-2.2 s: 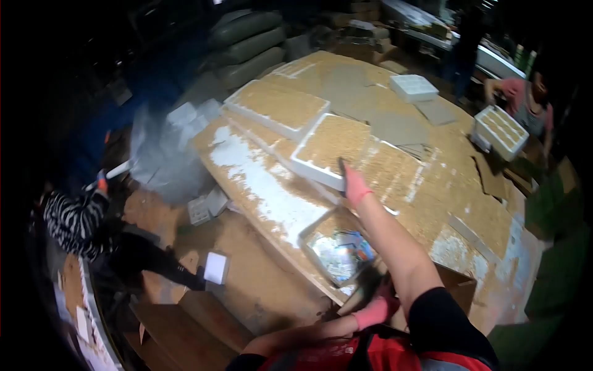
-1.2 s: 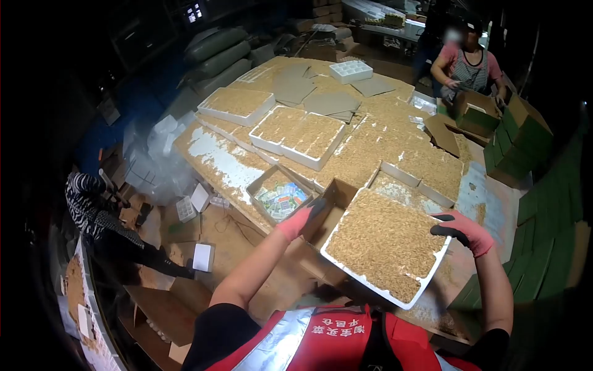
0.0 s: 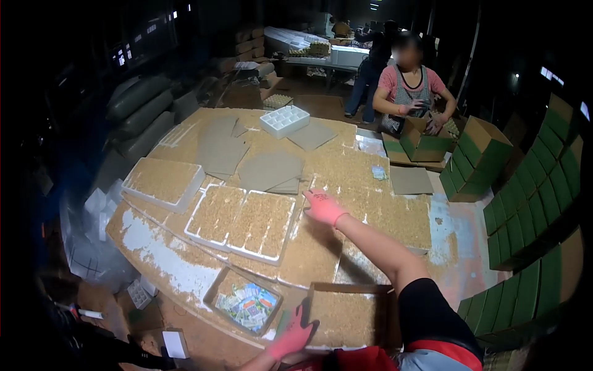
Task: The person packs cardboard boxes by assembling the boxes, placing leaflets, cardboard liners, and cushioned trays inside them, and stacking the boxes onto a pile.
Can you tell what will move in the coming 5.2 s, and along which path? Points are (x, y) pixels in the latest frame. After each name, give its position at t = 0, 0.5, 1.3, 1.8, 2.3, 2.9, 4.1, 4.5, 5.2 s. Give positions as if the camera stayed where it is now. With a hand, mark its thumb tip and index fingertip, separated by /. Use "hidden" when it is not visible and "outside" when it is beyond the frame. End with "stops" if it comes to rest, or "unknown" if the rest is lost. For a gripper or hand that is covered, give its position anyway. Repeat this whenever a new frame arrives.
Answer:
green and brown cardboard box: (350, 317) (320, 301) (353, 333) (342, 322) (347, 326) (362, 323) hidden hidden hidden
grey cardboard liner sheet: (271, 171) (270, 173) (346, 308) (342, 318) (337, 321) (363, 323) hidden hidden hidden
small colorful leaflet: hidden hidden hidden (246, 299) (255, 289) (331, 322) hidden hidden hidden
green and brown cardboard box: (304, 337) (304, 337) (304, 337) (304, 337) (304, 337) (304, 337) (304, 337) (304, 337) (360, 339)
left hand: (318, 323)/(303, 302) (310, 319)/(298, 299) (291, 316)/(295, 305) (243, 296)/(239, 293) (254, 303)/(250, 287) (288, 314)/(286, 301) unknown
right hand: (307, 210)/(306, 194) (286, 194)/(283, 180) (365, 335)/(359, 330) (369, 345)/(359, 327) (363, 338)/(350, 323) (425, 329)/(418, 322) unknown

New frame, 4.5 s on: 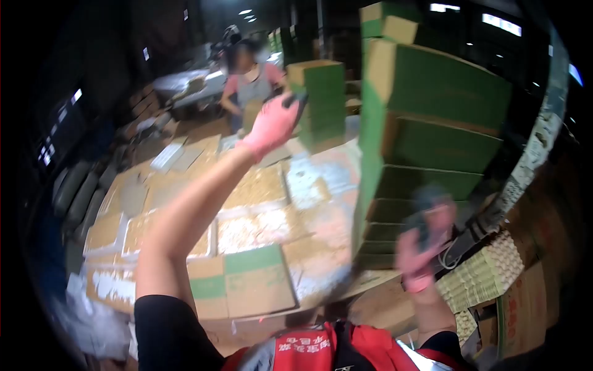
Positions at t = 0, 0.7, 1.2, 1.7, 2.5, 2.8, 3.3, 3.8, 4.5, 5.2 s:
green and brown cardboard box: (241, 283) (190, 284) (188, 269) (202, 292) (194, 280) (175, 267) (197, 269) (202, 272) (204, 278) (213, 276)
white foam tray filled with husks: (159, 231) (159, 231) (159, 231) (159, 231) (159, 231) (159, 231) (159, 231) (159, 231) (162, 222) (217, 277)
left hand: (302, 103)/(297, 98) (212, 290)/(208, 272) (225, 289)/(228, 274) (215, 272)/(204, 256) (223, 278)/(207, 255) (188, 287)/(186, 276) (182, 276)/(180, 270) (193, 285)/(188, 273) (192, 281)/(188, 268) (184, 275)/(188, 270)
right hand: (411, 226)/(423, 206) (242, 292)/(235, 277) (211, 240)/(195, 219) (234, 265)/(231, 255) (243, 246)/(246, 230) (196, 262)/(202, 261) (207, 288)/(202, 274) (163, 231)/(168, 234) (173, 217)/(178, 217) (231, 267)/(226, 256)

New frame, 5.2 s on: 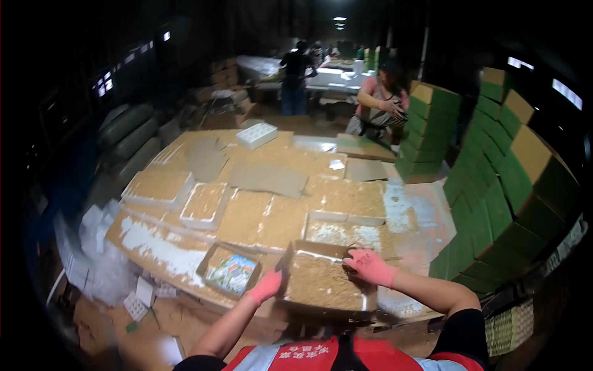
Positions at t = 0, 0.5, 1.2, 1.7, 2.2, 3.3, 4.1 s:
green and brown cardboard box: (329, 281) (321, 270) (316, 251) (342, 272) (328, 282) (334, 281) (449, 195)
white foam tray filled with husks: (326, 281) (318, 279) (314, 266) (341, 282) hidden hidden hidden
grey cardboard liner sheet: (276, 180) (276, 180) (286, 192) (313, 249) (320, 285) (330, 282) hidden
left hand: (285, 271)/(286, 265) (280, 212)/(277, 201) (292, 204)/(292, 196) (319, 265)/(331, 255) (307, 291)/(310, 279) (289, 258)/(286, 240) (400, 185)/(406, 184)
right hand: (351, 275)/(348, 263) (312, 285)/(315, 274) (329, 265)/(330, 251) (385, 270)/(384, 257) (337, 291)/(331, 272) (389, 280)/(392, 268) unknown

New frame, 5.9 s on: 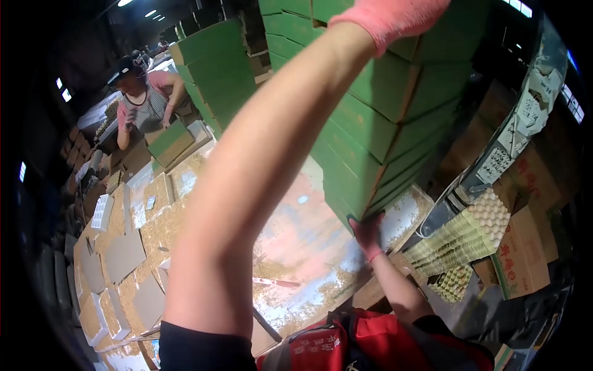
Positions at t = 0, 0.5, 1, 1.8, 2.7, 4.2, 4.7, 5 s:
green and brown cardboard box: (422, 37) hidden hidden hidden (356, 41) stops
grey cardboard liner sheet: (150, 300) (150, 300) (150, 300) (150, 300) (150, 300) (150, 300) (116, 291) (129, 271)
stack of green cardboard boxes: (385, 125) (376, 141) (354, 127) stops
green and brown cardboard box: hidden hidden (193, 353) outside (165, 370) (175, 365) (172, 366) (169, 358)
white foam tray filled with husks: (156, 314) (156, 314) (156, 314) hidden hidden (164, 309) (168, 338) (187, 345)
left hand: outside (382, 25)/(368, 6) (177, 358)/(169, 349) outside/(171, 361) (164, 366)/(149, 353) outside/(157, 366) (147, 348)/(151, 342) (148, 348)/(155, 344)
right hand: (352, 220)/(380, 208) (357, 191)/(374, 185) (245, 361)/(227, 355) (147, 339)/(125, 328) (153, 341)/(146, 325) (160, 315)/(170, 299) (156, 332)/(156, 318) (172, 334)/(170, 327)

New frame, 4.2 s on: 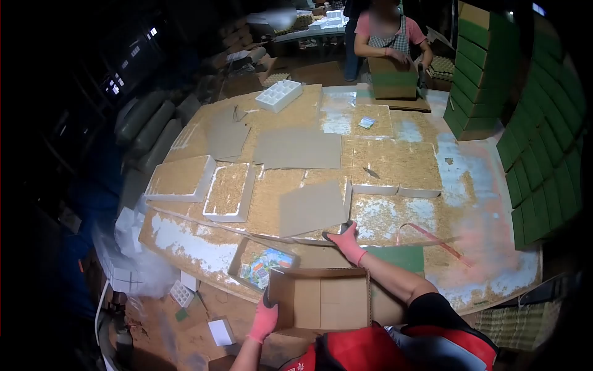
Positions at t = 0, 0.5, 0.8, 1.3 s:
grey cardboard liner sheet: (312, 207) (349, 185) (415, 180) (419, 169)
green and brown cardboard box: (320, 301) (342, 301) (360, 292) (354, 275)
white foam tray filled with husks: (320, 227) (364, 271) (361, 286) (355, 279)
left hand: (277, 301)/(273, 286) (299, 266)/(304, 260) (312, 270)/(317, 267) (307, 272)/(302, 260)
right hand: (327, 233)/(350, 224) (417, 266)/(409, 248) (404, 273)/(394, 263) (414, 185)/(411, 175)

